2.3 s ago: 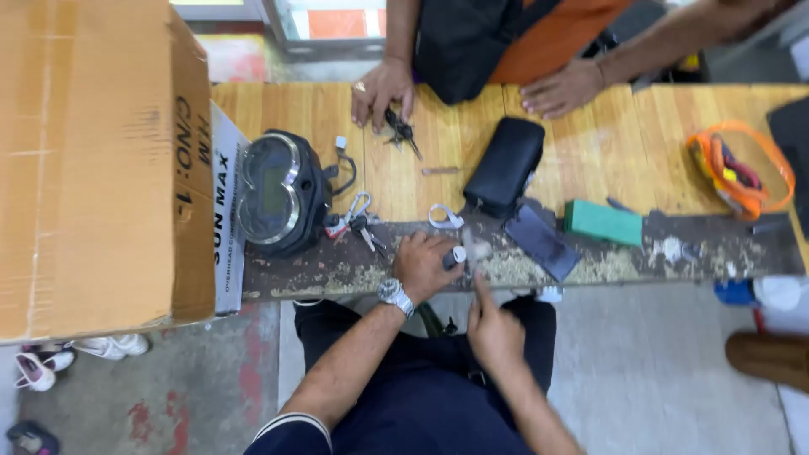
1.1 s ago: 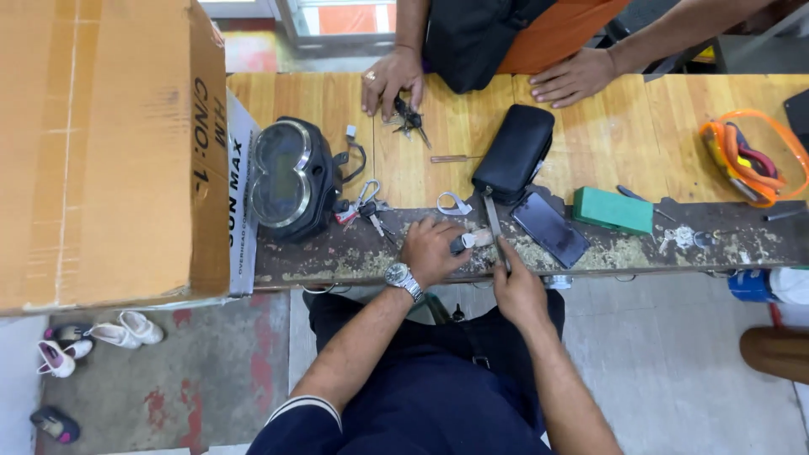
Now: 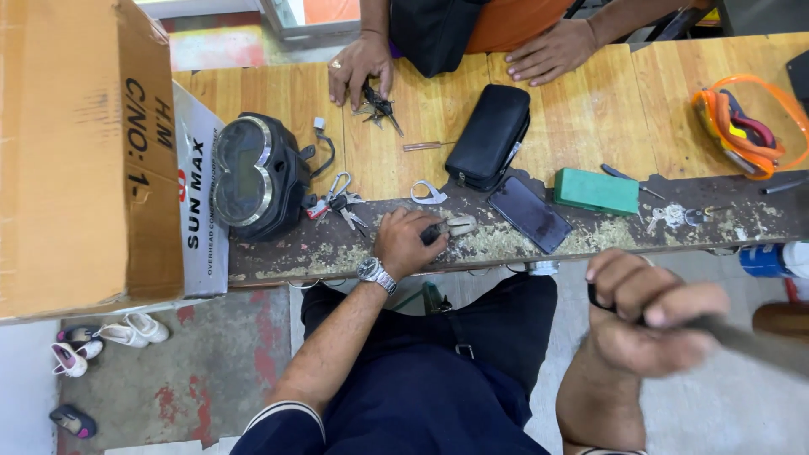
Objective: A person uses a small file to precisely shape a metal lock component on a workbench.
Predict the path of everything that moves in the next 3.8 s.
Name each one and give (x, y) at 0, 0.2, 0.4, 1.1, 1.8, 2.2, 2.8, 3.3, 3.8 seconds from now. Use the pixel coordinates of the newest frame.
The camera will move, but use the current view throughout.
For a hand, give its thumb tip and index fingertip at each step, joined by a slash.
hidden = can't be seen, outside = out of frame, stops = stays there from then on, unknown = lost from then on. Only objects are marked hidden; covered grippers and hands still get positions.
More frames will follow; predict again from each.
flat metal file with black handle: (733, 336) (682, 360) (536, 239) (518, 222) (475, 238) (472, 244) (468, 238) (460, 227) (461, 232)
right hand: (685, 321)/(650, 308) (656, 322)/(597, 310) (511, 239)/(499, 254) (501, 229)/(492, 247) (479, 265)/(485, 236) (475, 273)/(474, 246) (469, 264)/(469, 238) (462, 256)/(462, 234) (464, 266)/(462, 241)

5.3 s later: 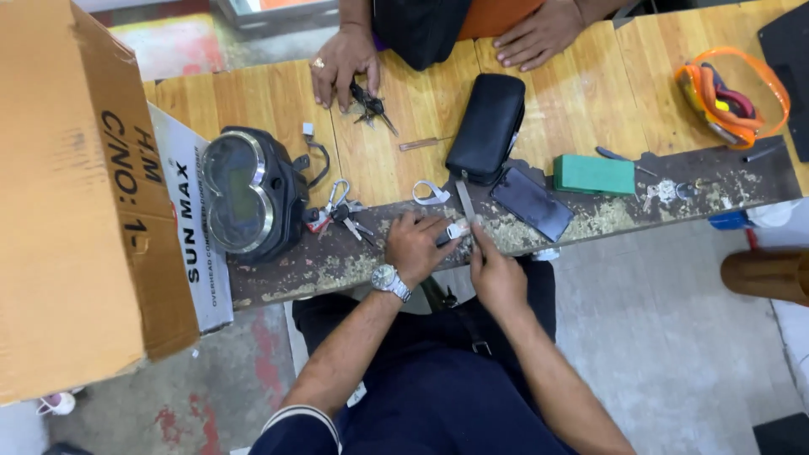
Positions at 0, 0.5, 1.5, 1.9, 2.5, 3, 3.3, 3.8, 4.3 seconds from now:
flat metal file with black handle: (471, 221) (468, 236) (469, 244) (475, 256) (471, 247) (467, 240) (470, 250) (462, 222) (469, 254)
right hand: (475, 252)/(473, 227) (475, 271)/(473, 246) (471, 282)/(471, 250) (479, 301)/(475, 265) (474, 292)/(471, 256) (470, 275)/(467, 246) (473, 292)/(472, 254) (466, 260)/(462, 226) (470, 295)/(468, 262)

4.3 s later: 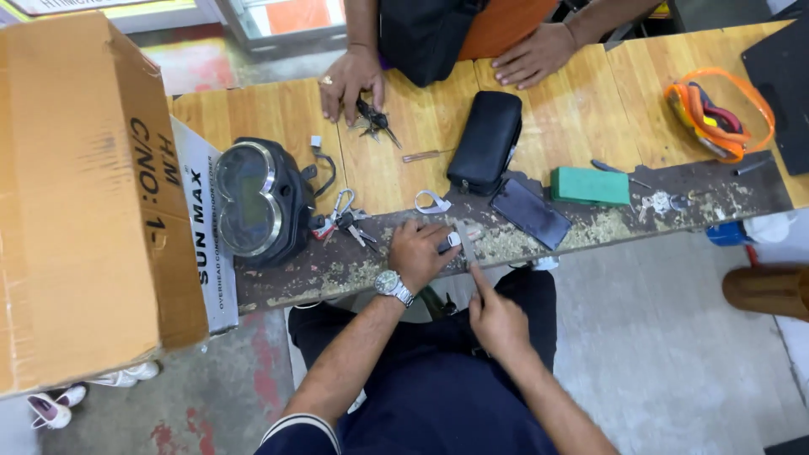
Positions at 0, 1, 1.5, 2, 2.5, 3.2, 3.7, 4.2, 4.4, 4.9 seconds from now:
flat metal file with black handle: (471, 260) (487, 228) stops
single silver key: (455, 239) (458, 239) (470, 251) (481, 255) (455, 288) (428, 272) (390, 287) (385, 270) (384, 273) (400, 279)
small silver ring-shaped magnifier: (431, 202) (431, 202) (431, 202) (431, 202) (431, 202) (431, 202) (427, 205) (429, 211) (428, 219) (428, 268)
left hand: (459, 246)/(452, 230) (450, 255)/(442, 235) (461, 257)/(460, 241) (475, 267)/(473, 252) (457, 294)/(455, 290) (435, 273)/(438, 268) (394, 281)/(394, 274) (389, 271)/(394, 262) (389, 273)/(394, 266) (396, 281)/(399, 273)
right hand: (473, 301)/(471, 269) (500, 265)/(496, 231) (506, 251)/(511, 228) (474, 257)/(472, 252) (461, 278)/(452, 282) (437, 282)/(432, 274) (440, 220)/(435, 213) (441, 223)/(440, 207) (439, 230)/(440, 216) (441, 272)/(436, 259)

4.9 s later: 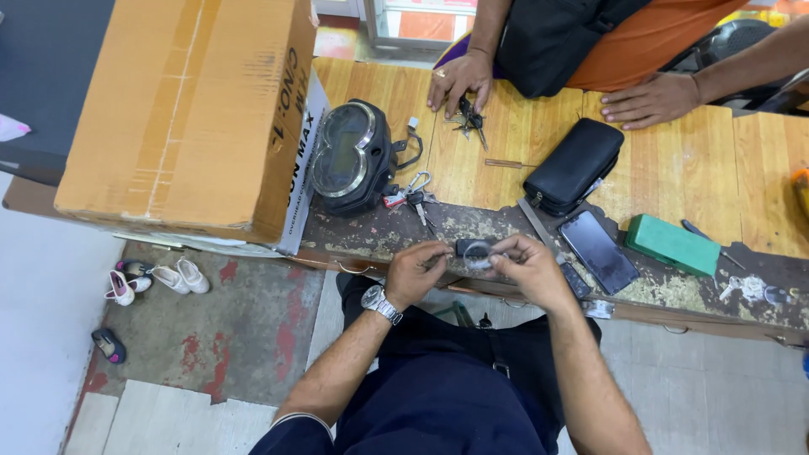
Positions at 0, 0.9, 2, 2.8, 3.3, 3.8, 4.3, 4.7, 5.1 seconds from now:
single silver key: (449, 257) (467, 284) stops
small silver ring-shaped magnifier: (479, 255) (488, 284) stops
left hand: (445, 258)/(450, 250) (467, 278)/(469, 278) (467, 277)/(470, 276) (467, 286)/(462, 289) (463, 284)/(455, 286) (458, 282)/(451, 286) (457, 280)/(451, 283) (463, 281)/(457, 281) (464, 280)/(458, 283)
right hand: (490, 262)/(490, 249) (499, 280)/(495, 275) (495, 275)/(493, 269) stops

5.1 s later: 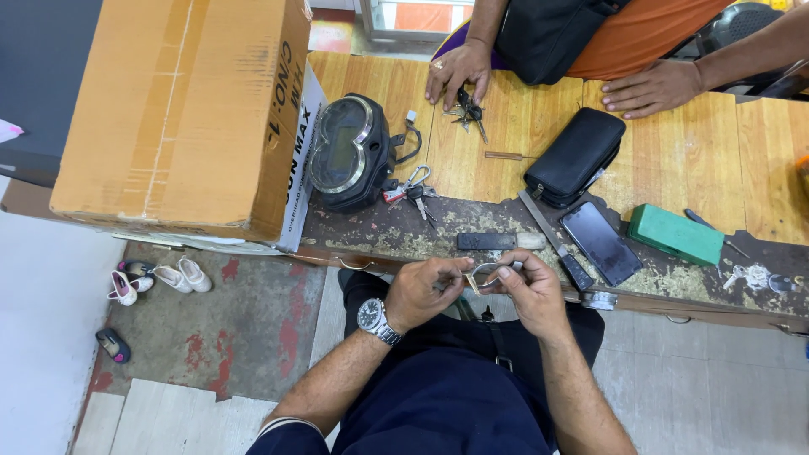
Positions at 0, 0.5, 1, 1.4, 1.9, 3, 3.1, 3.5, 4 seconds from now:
single silver key: (470, 281) (471, 279) (472, 271) (475, 257) (464, 240) (481, 245) (481, 249) (488, 263) (490, 270)
small silver ring-shaped magnifier: (488, 273) (487, 274) (493, 269) (484, 271) (498, 271) (505, 270) (511, 260) (509, 259) (504, 265)
left hand: (465, 273)/(459, 277) (463, 272)/(459, 274) (457, 268)/(460, 266) (460, 260)/(467, 250) (455, 251)/(449, 230) (478, 260)/(479, 251) (475, 256)/(477, 248) (480, 262)/(485, 256) (482, 268)/(487, 263)
right hand: (502, 269)/(498, 261) (499, 269)/(496, 263) (511, 257)/(507, 253) (493, 238)/(483, 232) (484, 237)/(484, 233) (497, 232)/(494, 234) (512, 220)/(505, 226) (520, 216)/(515, 220) (517, 222)/(514, 227)

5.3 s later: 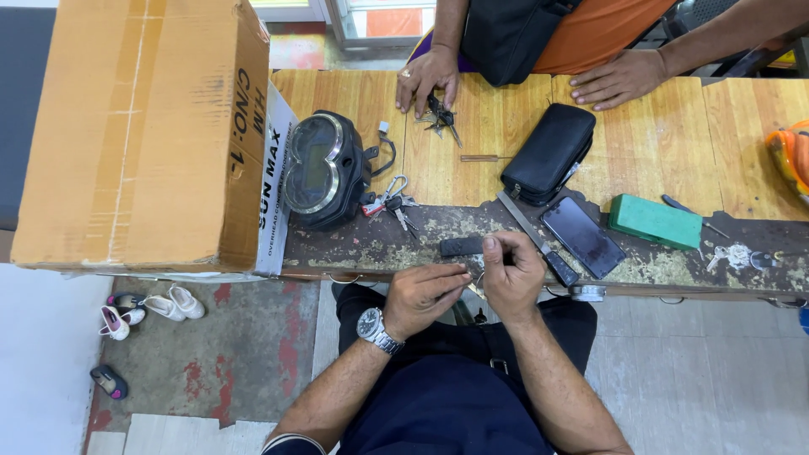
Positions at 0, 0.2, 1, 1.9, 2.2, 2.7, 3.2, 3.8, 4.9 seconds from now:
single silver key: (473, 287) (474, 289) (471, 291) (463, 290) (465, 292) (433, 221) (441, 183) (433, 185) (433, 185)
small silver ring-shaped magnifier: (480, 278) (479, 279) (474, 279) (469, 284) (471, 283) (478, 299) (483, 311) (471, 288) (447, 256)
key bunch with carabiner and red tag: (392, 201) (392, 201) (392, 201) (392, 201) (392, 201) (392, 201) (392, 201) (405, 192) (416, 289)
left hand: (465, 284)/(469, 282) (466, 286)/(469, 284) (464, 287)/(467, 287) (466, 293)/(465, 290) (466, 291)/(464, 290) (432, 230)/(433, 230) (439, 184)/(433, 180) (401, 209)/(409, 200) (430, 259)/(431, 257)
right hand: (490, 232)/(488, 234) (489, 232)/(487, 234) (482, 233)/(479, 236) (479, 237)/(476, 240) (481, 236)/(476, 239) (478, 272)/(478, 269) (483, 301)/(470, 283) (478, 287)/(466, 274) (453, 240)/(441, 233)

